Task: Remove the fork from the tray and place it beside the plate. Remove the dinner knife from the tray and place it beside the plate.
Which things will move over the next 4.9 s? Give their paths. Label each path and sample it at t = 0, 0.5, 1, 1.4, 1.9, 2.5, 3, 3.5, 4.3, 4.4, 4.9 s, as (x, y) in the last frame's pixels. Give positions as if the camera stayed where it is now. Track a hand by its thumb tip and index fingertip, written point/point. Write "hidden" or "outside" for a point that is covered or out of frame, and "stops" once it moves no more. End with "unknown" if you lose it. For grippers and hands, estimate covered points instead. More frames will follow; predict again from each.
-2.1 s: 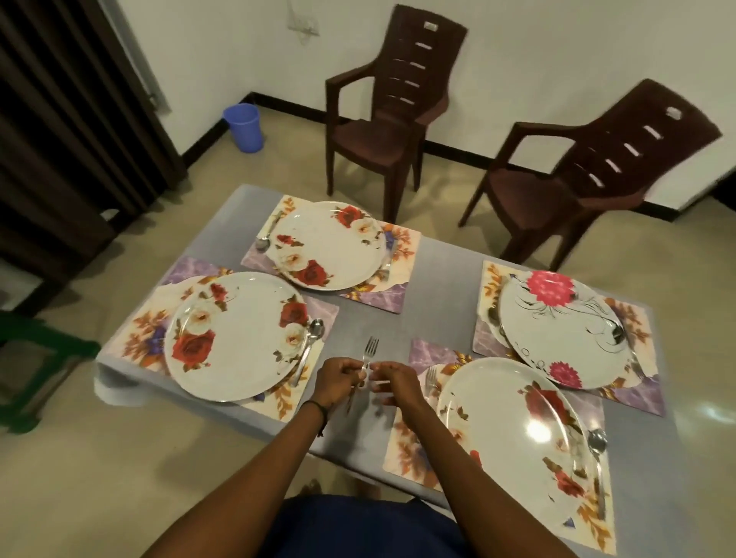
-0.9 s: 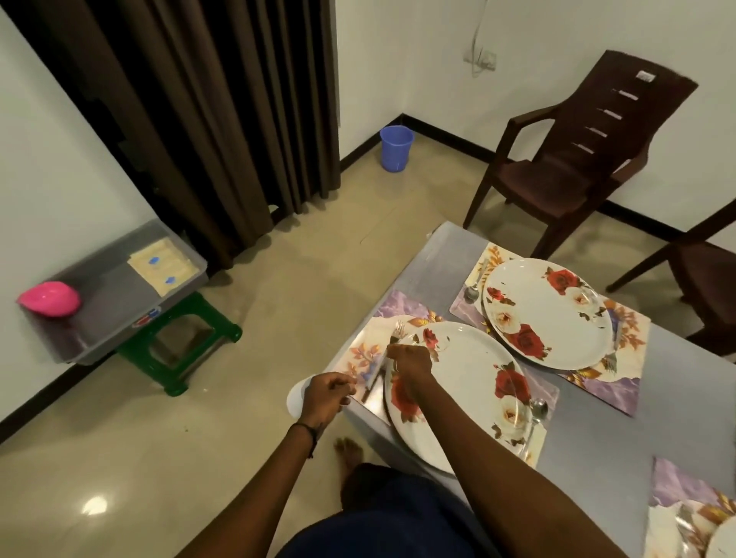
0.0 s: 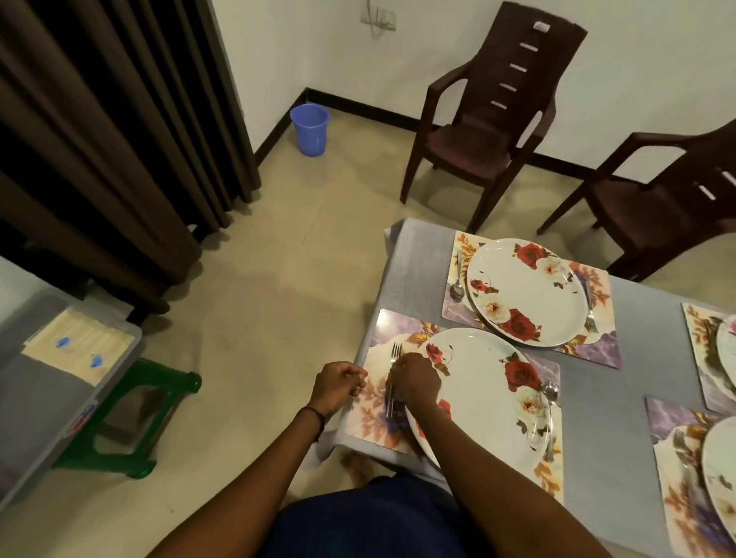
steel dinner knife: hidden hidden hidden outside outside outside outside outside outside outside (131, 230)
steel dinner knife: hidden hidden hidden outside outside outside outside outside outside outside (131, 230)
steel dinner knife: hidden hidden hidden outside outside outside outside outside outside outside (129, 231)
steel dinner knife: hidden hidden hidden outside outside outside outside outside outside outside (129, 231)
left hand: (360, 379)/(364, 380) (350, 380)/(355, 380) (290, 363)/(292, 357) (125, 419)/(103, 405) (23, 449)/outside outside outside (5, 464)/(4, 477) (4, 415)/(14, 413) outside/(4, 386) (138, 243)/(132, 238)
right hand: (400, 368)/(399, 369) (394, 380)/(394, 385) (305, 347)/(306, 357) (158, 381)/(164, 386) (50, 391)/(62, 397) outside/(5, 411) (6, 453)/(13, 458) (14, 461)/(14, 470) outside/(1, 420) (9, 391)/(3, 395) (138, 236)/(135, 239)

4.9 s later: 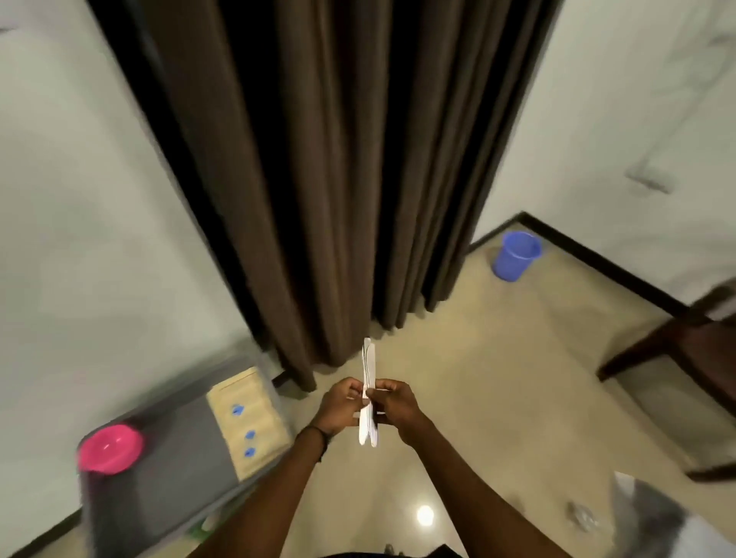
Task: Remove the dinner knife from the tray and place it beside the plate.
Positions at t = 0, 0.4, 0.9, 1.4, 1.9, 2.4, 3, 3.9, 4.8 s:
steel dinner knife: (368, 391) (520, 390) (652, 376) outside outside outside outside outside outside
steel dinner knife: (368, 391) (515, 391) (639, 376) outside outside outside outside outside outside
steel dinner knife: (367, 391) (518, 388) (643, 364) outside outside outside outside outside outside
steel dinner knife: (367, 391) (518, 388) (642, 363) outside outside outside outside outside hidden
left hand: (367, 407)/(364, 399) (512, 400)/(511, 392) (630, 372)/(632, 367) outside outside outside outside outside outside
right hand: (370, 395)/(364, 395) (511, 392)/(509, 392) (640, 372)/(637, 372) outside outside outside outside outside outside

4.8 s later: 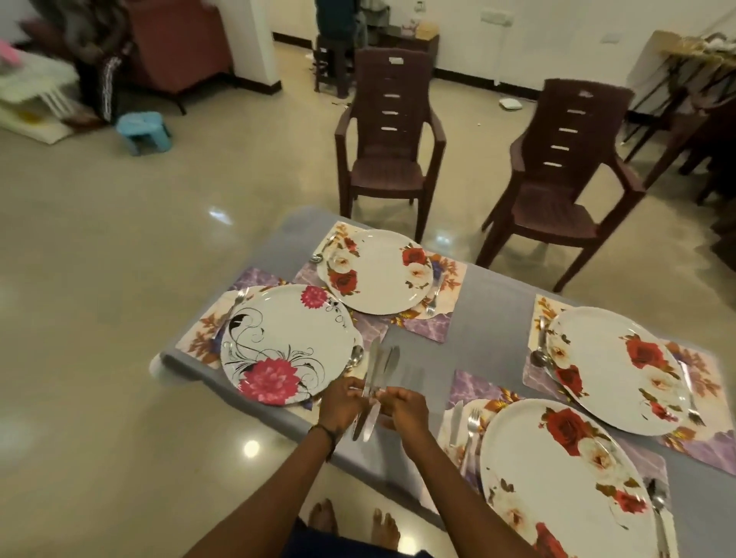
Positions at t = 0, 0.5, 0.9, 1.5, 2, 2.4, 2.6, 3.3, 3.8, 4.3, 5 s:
steel dinner knife: (381, 394) (268, 361) (199, 331) (202, 299) (221, 297) (215, 315) (214, 315) (221, 309) stops
steel dinner knife: (371, 391) (233, 360) (145, 342) (158, 284) (173, 276) (166, 278) (165, 278) (160, 259) (190, 218) (281, 166) (360, 144)
steel dinner knife: (367, 388) (230, 353) (146, 344) (161, 288) (182, 278) (177, 280) (176, 280) (169, 260) (192, 219) (276, 168) (363, 142)
left hand: (373, 403)/(374, 393) (240, 370)/(234, 362) (153, 361)/(149, 350) (163, 298)/(164, 293) (178, 292)/(181, 283) (172, 293)/(176, 285) (171, 294)/(176, 286) (167, 270)/(170, 266) (188, 224)/(194, 229) (269, 174)/(271, 173) (358, 142)/(359, 145)
right hand: (382, 395)/(380, 394) (268, 363)/(266, 365) (202, 338)/(191, 335) (211, 304)/(199, 304) (219, 301)/(219, 302) (217, 314)/(217, 320) (217, 314)/(220, 319) (183, 263)/(181, 264) (204, 229)/(205, 231) (287, 177)/(289, 174) (363, 159)/(365, 158)

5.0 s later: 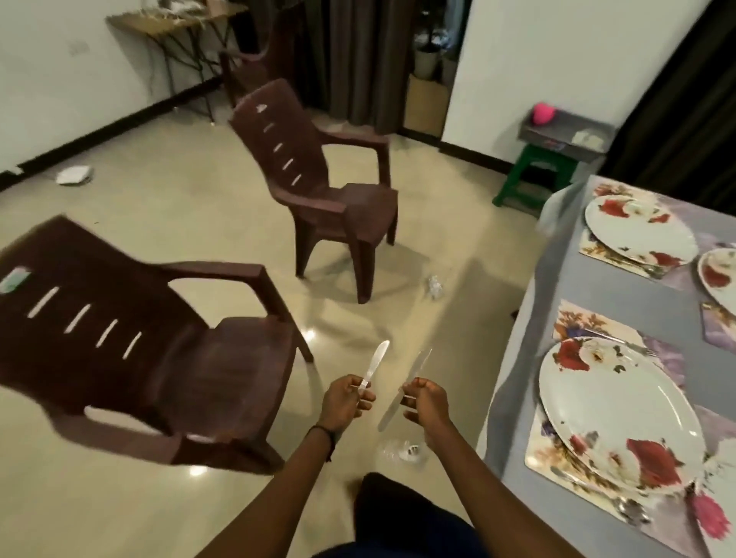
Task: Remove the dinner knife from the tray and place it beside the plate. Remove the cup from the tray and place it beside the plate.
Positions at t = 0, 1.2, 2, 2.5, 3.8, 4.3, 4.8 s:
steel dinner knife: (406, 388) (595, 286) (628, 310) (634, 287) hidden hidden hidden
steel dinner knife: (366, 382) (577, 259) (638, 278) (634, 243) (646, 175) (644, 173) (655, 165)
left hand: (360, 394)/(369, 391) (567, 268)/(572, 268) (623, 284)/(628, 288) (621, 250)/(624, 251) (621, 171)/(628, 174) (632, 166)/(635, 168) (647, 146)/(647, 149)
right hand: (410, 389)/(405, 385) (591, 303)/(589, 301) (629, 327)/(626, 332) (631, 252)/(625, 254) (640, 186)/(636, 186) (642, 184)/(637, 185) (659, 150)/(657, 153)

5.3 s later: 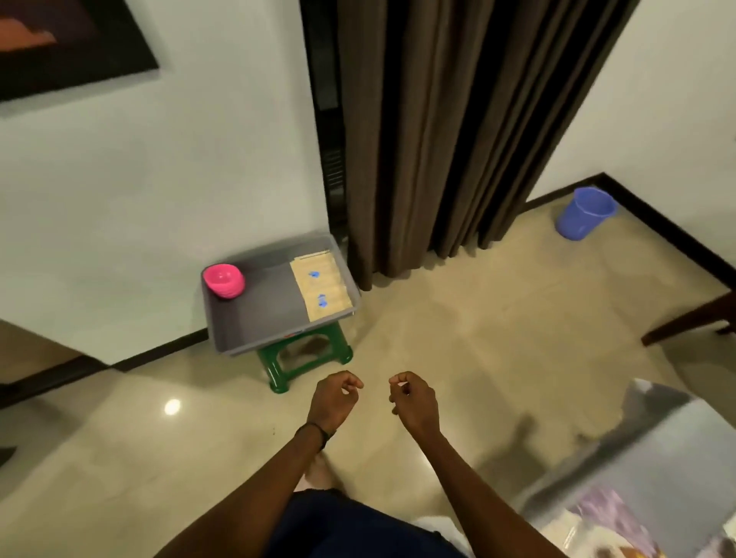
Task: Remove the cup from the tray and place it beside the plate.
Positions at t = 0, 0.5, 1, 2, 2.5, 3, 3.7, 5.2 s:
pair of clear glasses with blue flowers: (327, 299) (327, 299) (327, 299) (330, 294) (331, 292) (305, 278) (297, 374) (727, 401)
pair of clear glasses with blue flowers: (319, 270) (319, 270) (319, 270) (321, 266) (322, 265) (303, 246) (274, 328) (669, 478)
left hand: (347, 394)/(363, 390) (282, 341)/(289, 336) (294, 308)/(295, 307) (316, 292)/(316, 301) (326, 295)/(325, 296) (299, 275)/(301, 275) (284, 381)/(280, 384) outside
right hand: (395, 385)/(390, 385) (326, 320)/(318, 319) (322, 284)/(318, 287) (314, 273)/(309, 271) (319, 266)/(312, 266) (304, 247)/(301, 246) (281, 327)/(277, 328) (711, 486)/(706, 491)

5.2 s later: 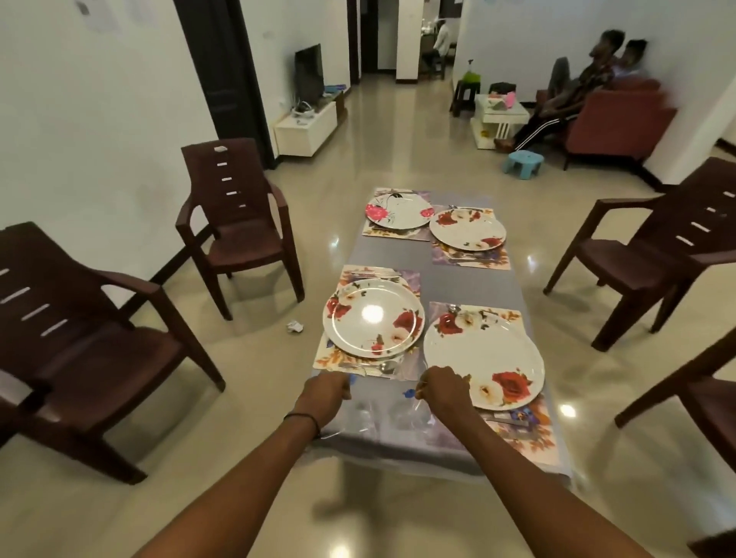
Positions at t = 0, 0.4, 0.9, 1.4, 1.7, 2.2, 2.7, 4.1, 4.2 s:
pair of clear glasses with blue flowers: (343, 408) (254, 342) (249, 294) (316, 247) (335, 239) (349, 239) (377, 239) (390, 242) (390, 241)
pair of clear glasses with blue flowers: (429, 411) (330, 346) (328, 308) (371, 316) (368, 317) (364, 305) (386, 310) (376, 302) (377, 301)
left hand: (341, 391)/(346, 393) (251, 333)/(262, 338) (244, 290)/(249, 296) (318, 245)/(319, 251) (335, 240)/(338, 244) (354, 237)/(354, 244) (377, 240)/(375, 244) (388, 242)/(392, 246) (388, 242)/(392, 245)
right hand: (417, 391)/(419, 392) (325, 340)/(327, 339) (327, 300)/(329, 301) (373, 308)/(377, 313) (372, 314)/(373, 315) (367, 305)/(368, 304) (383, 311)/(383, 310) (372, 302)/(374, 302) (371, 301)/(374, 300)

